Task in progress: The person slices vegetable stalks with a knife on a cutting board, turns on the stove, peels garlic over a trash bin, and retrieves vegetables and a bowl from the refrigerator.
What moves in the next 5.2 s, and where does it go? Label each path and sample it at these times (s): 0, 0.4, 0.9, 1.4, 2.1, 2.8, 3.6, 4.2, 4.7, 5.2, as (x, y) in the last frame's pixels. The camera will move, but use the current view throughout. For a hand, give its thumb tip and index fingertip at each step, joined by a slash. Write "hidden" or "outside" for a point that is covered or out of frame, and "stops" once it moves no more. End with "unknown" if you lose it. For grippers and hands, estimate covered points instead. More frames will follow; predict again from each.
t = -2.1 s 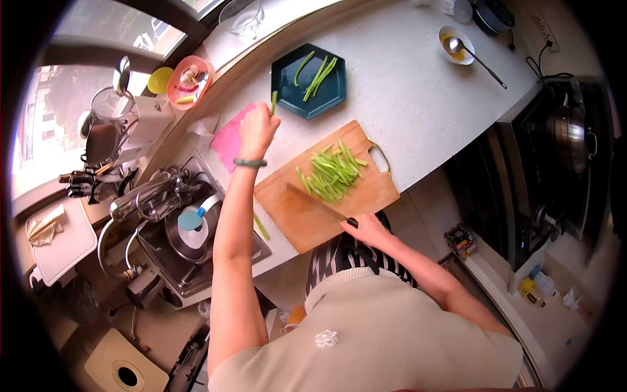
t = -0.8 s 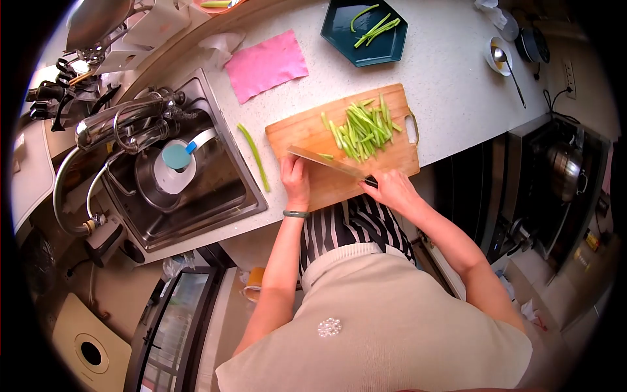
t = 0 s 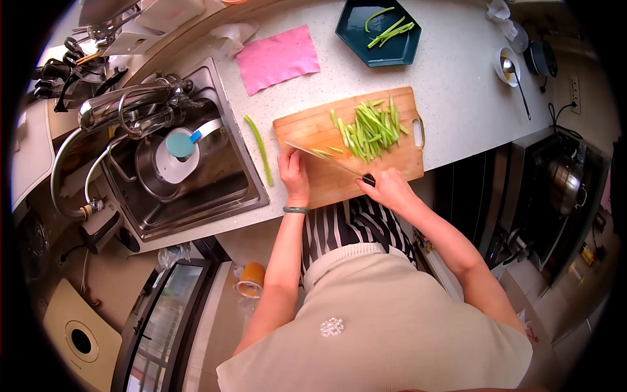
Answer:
cleaver with black handle: (331, 163) (333, 142) (356, 159) (365, 161) (359, 165) (360, 164) (343, 175) (343, 152) (347, 161) (340, 168)
green vegetable stalk: (312, 152) (307, 151) (331, 144) hidden hidden hidden hidden hidden hidden hidden
green vegetable stalk: (389, 31) (389, 31) (389, 31) (389, 31) (376, 33) (311, 127) (305, 151) (300, 147) stops
left hand: (301, 157)/(301, 151) (302, 154)/(301, 150) (304, 141)/(300, 134) (384, 34)/(384, 32) (381, 30)/(379, 34) (311, 124)/(310, 130) (308, 161)/(309, 156) (310, 158)/(310, 154) (294, 145)/(294, 139) (301, 153)/(303, 148)
right hand: (360, 182)/(373, 182) (354, 172)/(366, 176) (378, 192)/(384, 196) (384, 192)/(386, 195) (380, 194)/(386, 198) (381, 196)/(385, 199) (369, 199)/(380, 198) (365, 184)/(372, 187) (368, 192)/(378, 197) (363, 196)/(374, 198)

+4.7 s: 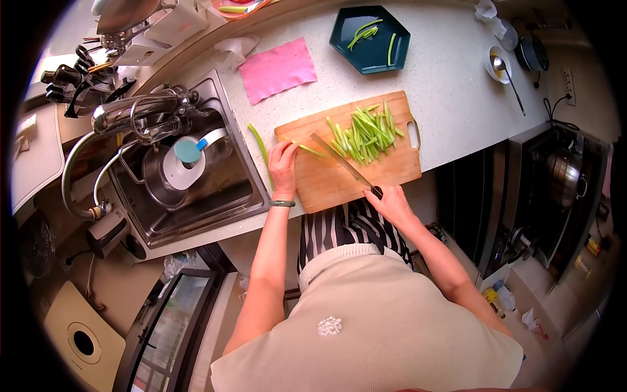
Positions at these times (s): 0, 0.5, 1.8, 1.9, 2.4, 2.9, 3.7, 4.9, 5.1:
cleaver with black handle: (345, 164) (339, 170) (336, 166) (334, 164) (372, 178) (386, 183) (415, 159) (375, 179) (352, 174)
green vegetable stalk: (306, 148) (302, 148) (307, 145) (306, 145) (328, 147) (328, 147) hidden hidden hidden
bunch of green stalks: (363, 33) (363, 33) (363, 33) (363, 33) (363, 33) (363, 33) (363, 33) (358, 37) (310, 101)
left hand: (294, 151)/(294, 144) (302, 158)/(303, 153) (304, 152)/(306, 147) (305, 152)/(307, 148) (319, 139)/(319, 134) (317, 144)/(317, 140) (347, 88)/(346, 78) (361, 51)/(352, 47) (314, 112)/(306, 111)
right hand: (366, 192)/(377, 197) (361, 197)/(372, 198) (357, 195)/(365, 199) (354, 192)/(362, 196) (393, 208)/(399, 206) (408, 209)/(418, 210) (429, 186)/(436, 189) (396, 199)/(401, 199) (377, 197)/(379, 194)

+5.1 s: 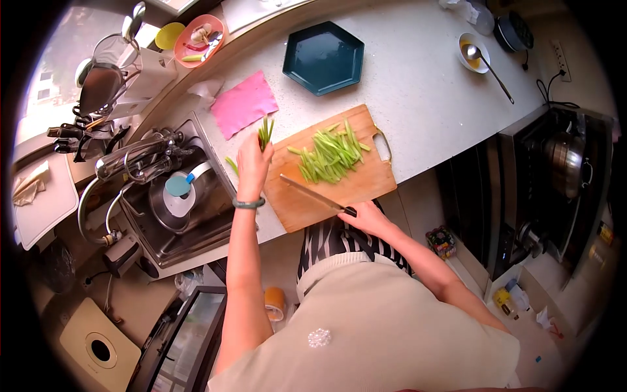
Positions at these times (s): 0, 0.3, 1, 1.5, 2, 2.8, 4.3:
cleaver with black handle: (316, 195) (321, 186) (387, 166) (381, 149) (359, 154) (356, 86) hidden
pile of sliced green stalks: (331, 154) (331, 154) (331, 154) (331, 154) (338, 145) (325, 47) (321, 56)
bunch of green stalks: (265, 134) (265, 154) (259, 154) stops
left hand: (269, 144)/(262, 144) (265, 166)/(259, 159) (271, 167)/(266, 158) (313, 169)/(292, 160) (347, 145)/(311, 137) (342, 51)/(322, 40) (343, 172)/(344, 168)
right hand: (341, 215)/(346, 211) (347, 208)/(356, 208) (397, 187)/(396, 202) (396, 172)/(399, 186) (374, 178)/(384, 192) (357, 103)/(367, 121) unknown

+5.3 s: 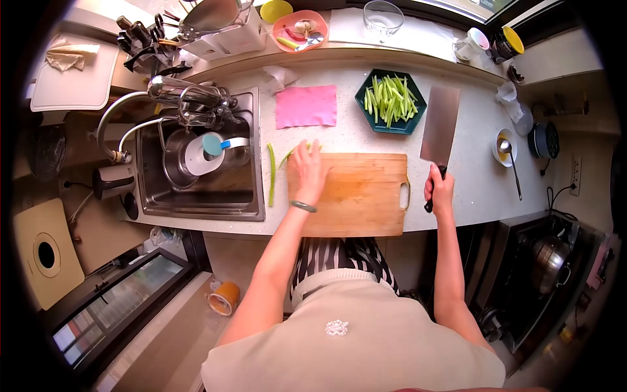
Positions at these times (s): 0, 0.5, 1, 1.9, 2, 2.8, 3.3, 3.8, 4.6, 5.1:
cleaver with black handle: (439, 137) (393, 173) (364, 182) (360, 188) (365, 199) stops
bunch of green stalks: (291, 155) (273, 153) (264, 158) (191, 285) (182, 297) (131, 306) (107, 287) (85, 257) (72, 221) (70, 195)
long green stalk: (271, 174) (269, 159) (262, 158) (203, 284) (193, 296) (132, 302) (109, 284) (86, 254) (74, 219) hidden
left hand: (324, 161)/(318, 143) (276, 167)/(272, 158) (267, 174)/(260, 173) (190, 294)/(192, 290) (181, 306)/(183, 302) (135, 315)/(135, 314) (110, 295)/(113, 294) (85, 262)/(87, 260) (73, 223)/(74, 223) (68, 197)/(69, 198)
right hand: (433, 164)/(431, 182) (391, 205)/(394, 220) (373, 219)/(382, 217) (341, 225)/(348, 217) (292, 238)/(295, 234) (133, 317)/(132, 310) (107, 295)/(109, 293) (97, 261)/(99, 261) (81, 222)/(82, 222) (91, 223)/(93, 222)

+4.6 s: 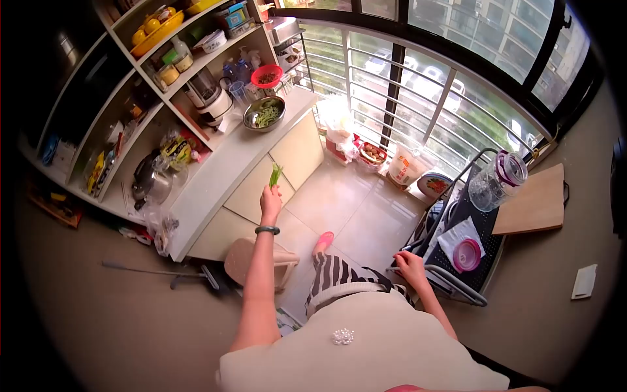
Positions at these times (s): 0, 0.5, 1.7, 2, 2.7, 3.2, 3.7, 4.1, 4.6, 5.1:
bunch of green stalks: (274, 177) (262, 114) hidden hidden hidden hidden hidden hidden hidden hidden
left hand: (274, 185)/(278, 189) (258, 112)/(251, 115) outside unknown
right hand: (397, 257)/(396, 257) (374, 263)/(374, 265) outside outside unknown

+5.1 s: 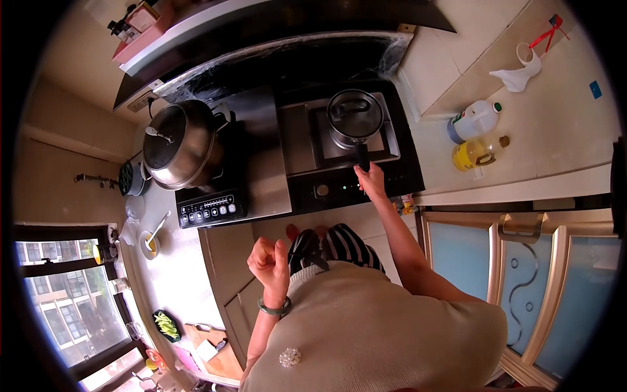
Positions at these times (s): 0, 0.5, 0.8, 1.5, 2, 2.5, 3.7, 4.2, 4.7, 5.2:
small glass saucepan lid: (355, 114) (353, 113) (351, 114) (354, 91) (350, 105) (347, 117) hidden hidden (149, 231) (149, 231)
large domed steel lid: (177, 143) (177, 143) (177, 143) (177, 143) (177, 143) (177, 143) (177, 143) (175, 141) (166, 138) (174, 144)
left hand: (280, 239)/(273, 260) (269, 248)/(265, 270) (254, 263)/(254, 281) (247, 278)/(249, 295) (246, 282)/(248, 300) (243, 284)/(248, 301) (203, 296)/(206, 310) (163, 298)/(169, 311) (157, 292)/(161, 304) (155, 295)/(159, 308)
right hand: (355, 166)/(358, 168) (372, 133)/(381, 124) (356, 114)/(345, 100) (370, 83)/(365, 73) (361, 94)/(353, 79) (355, 111)/(344, 95) (160, 144)/(159, 128) (149, 131)/(153, 123) (135, 120)/(142, 112) (148, 134)/(151, 129)

